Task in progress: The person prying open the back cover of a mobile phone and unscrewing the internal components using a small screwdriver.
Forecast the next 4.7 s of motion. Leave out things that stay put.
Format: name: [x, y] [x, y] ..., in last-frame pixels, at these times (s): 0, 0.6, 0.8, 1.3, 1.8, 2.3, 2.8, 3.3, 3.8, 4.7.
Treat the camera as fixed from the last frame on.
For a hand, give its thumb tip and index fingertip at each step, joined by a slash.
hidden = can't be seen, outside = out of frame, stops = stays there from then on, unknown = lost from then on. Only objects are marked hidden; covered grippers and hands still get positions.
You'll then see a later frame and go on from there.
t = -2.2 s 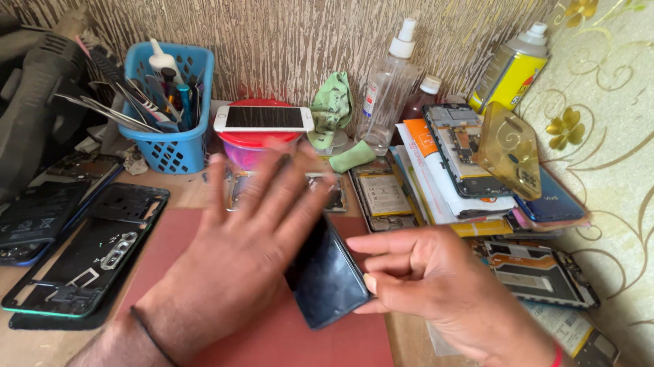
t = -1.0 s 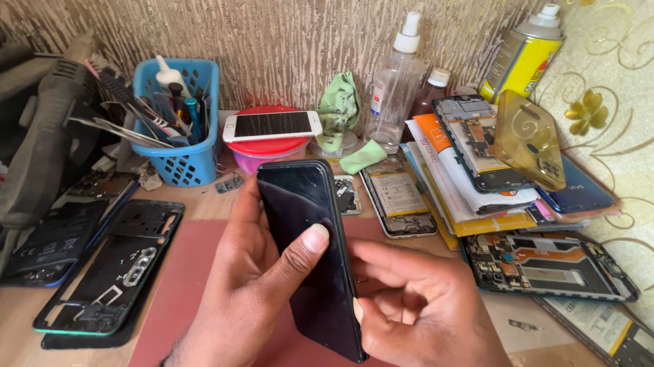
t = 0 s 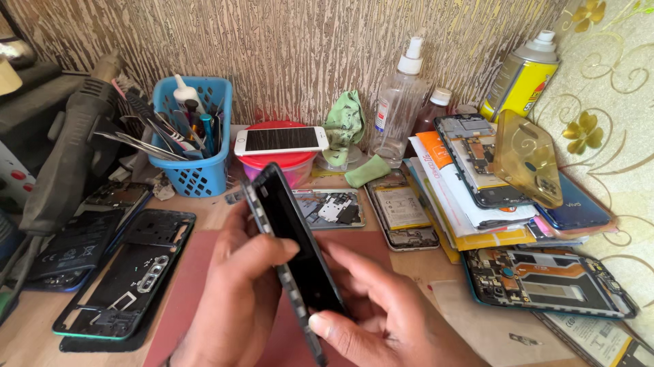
black smartphone body: [283, 267] [266, 280] [267, 279] [270, 283] [273, 306] [267, 299] [229, 320] [208, 318] stops
black Redmi back cover: [301, 250] [326, 254] [334, 253] [359, 211] [366, 244] [374, 206] [353, 239] [274, 243] [304, 240] [308, 246]
left hand: [278, 245]/[273, 202] [238, 233]/[267, 222] [236, 237]/[264, 222] [231, 232]/[253, 224] [290, 275]/[335, 225] [256, 246]/[276, 236] [204, 286]/[248, 257] [168, 321]/[234, 261] [180, 326]/[217, 254] [187, 329]/[227, 256]
right hand: [325, 319]/[323, 248] [354, 294]/[341, 249] [374, 286]/[352, 249] [399, 258]/[391, 238] [442, 242]/[441, 167] [402, 232]/[380, 201] [386, 230]/[371, 191] [310, 260]/[300, 249] [329, 267]/[325, 249] [360, 276]/[362, 271]

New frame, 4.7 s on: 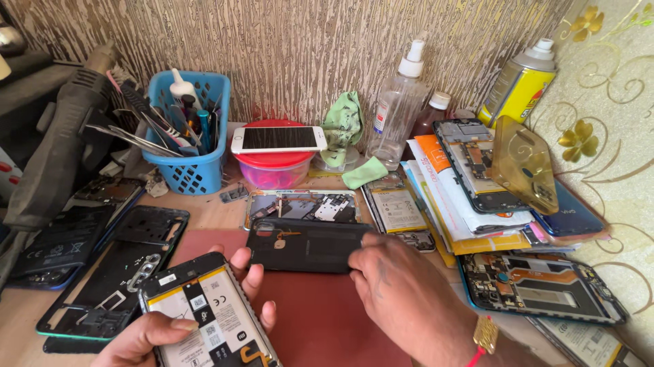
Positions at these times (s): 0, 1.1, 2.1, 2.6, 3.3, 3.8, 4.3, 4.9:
black smartphone body: [206, 316] [240, 320] [263, 331] [294, 352] [308, 325] [302, 319] [298, 317] [296, 317]
left hand: [181, 329]/[224, 255] [197, 348]/[262, 253] [248, 301]/[296, 277] [262, 242]/[328, 280] outside/[258, 282] [249, 365]/[240, 273] [188, 260]/[187, 211] [181, 79]/[172, 76]
right hand: [358, 277]/[361, 272] [371, 277]/[380, 276] [340, 287]/[322, 249] outside/[302, 300] outside/[337, 281] outside/[346, 283] [356, 365]/[347, 290] [360, 356]/[353, 298]

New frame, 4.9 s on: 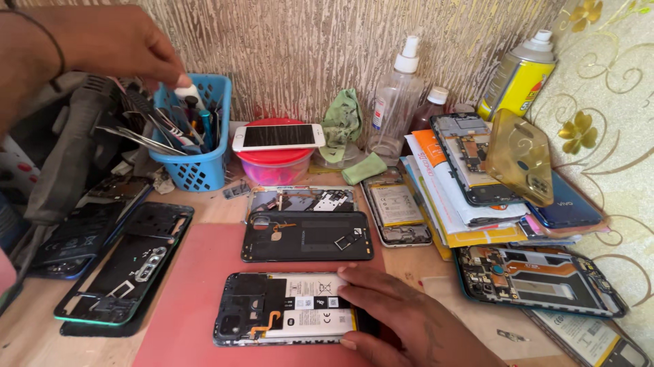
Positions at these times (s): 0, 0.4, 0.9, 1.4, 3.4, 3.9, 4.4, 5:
small blue screwdriver: [206, 127] [207, 126] [207, 101] [286, 261] [383, 265] [379, 267] [380, 270] [380, 282]
left hand: [184, 81]/[176, 79] [209, 121]/[208, 120] [214, 72]/[208, 62] [311, 228]/[303, 214] unknown
right hand: [351, 345]/[347, 290] [351, 344]/[345, 288] [351, 345]/[346, 291] [356, 307]/[363, 258] [369, 281]/[363, 269] [366, 283]/[362, 266] [368, 281]/[362, 267] [359, 288]/[355, 274]

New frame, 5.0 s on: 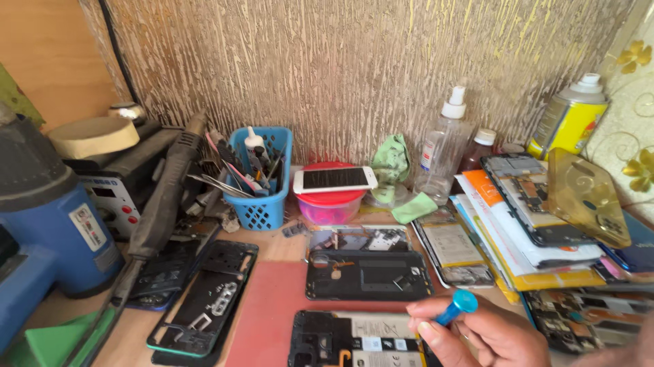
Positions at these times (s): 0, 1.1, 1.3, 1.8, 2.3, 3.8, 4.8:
black smartphone body: [360, 342] [347, 347] [340, 352] [332, 353] [344, 356] [350, 356] [360, 355]
small blue screwdriver: [448, 316] [384, 270] [351, 281] [336, 296] [337, 283] [337, 288] [338, 279]
left hand: [625, 357]/[607, 256] outside/[325, 311] outside/[323, 322] outside/[323, 308] outside/[321, 311] outside/[322, 313] [312, 344]/[324, 329]
right hand: [422, 322]/[417, 308] [365, 307]/[382, 216] [336, 316]/[341, 232] [323, 336]/[322, 251] [322, 324]/[314, 249] [332, 320]/[319, 263] [334, 307]/[322, 254]

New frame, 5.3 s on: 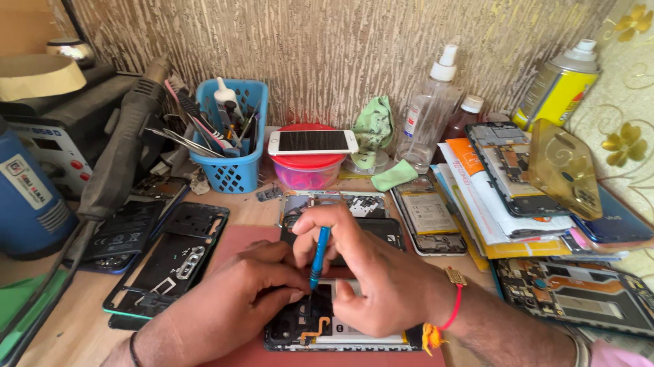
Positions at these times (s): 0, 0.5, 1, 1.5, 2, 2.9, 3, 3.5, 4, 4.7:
small blue screwdriver: [319, 259] [321, 255] [327, 238] [311, 247] [321, 229] [316, 234] [315, 239] [313, 240] [313, 242] [336, 238]
left hand: [299, 300]/[307, 290] [298, 303]/[306, 293] [293, 300]/[307, 280] [296, 302]/[305, 285] [295, 300]/[302, 285] [280, 272]/[288, 259] [282, 279]/[288, 267] [288, 289]/[302, 275] [291, 296]/[301, 284] [292, 299]/[303, 284]
right hand: [322, 290]/[303, 228] [312, 288]/[302, 224] [320, 268]/[313, 201] [304, 276]/[281, 219] [311, 269]/[304, 202] [307, 266]/[293, 209] [311, 260]/[298, 208] [306, 266]/[296, 209] [318, 267]/[297, 212] [330, 273]/[329, 209]

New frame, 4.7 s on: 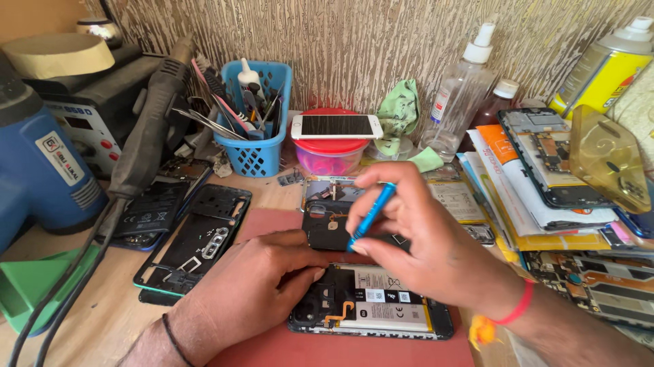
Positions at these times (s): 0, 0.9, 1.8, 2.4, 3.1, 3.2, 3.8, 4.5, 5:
small blue screwdriver: [368, 219] [342, 284] [340, 298] [346, 293] [345, 279] [343, 275] [347, 279] stops
left hand: [319, 278]/[330, 264] [316, 282]/[319, 271] [317, 320]/[322, 310] [309, 339]/[326, 326] [288, 351]/[314, 320] [291, 349]/[320, 318] [294, 347]/[315, 319] [320, 336]/[330, 316] [319, 328]/[328, 312]
right hand: [359, 254]/[361, 188] [331, 321]/[321, 259] [348, 326]/[325, 278] [334, 337]/[327, 261] [336, 314]/[329, 255] [334, 309]/[327, 252] [352, 310]/[332, 258] [352, 307]/[333, 251] [342, 316]/[330, 254]

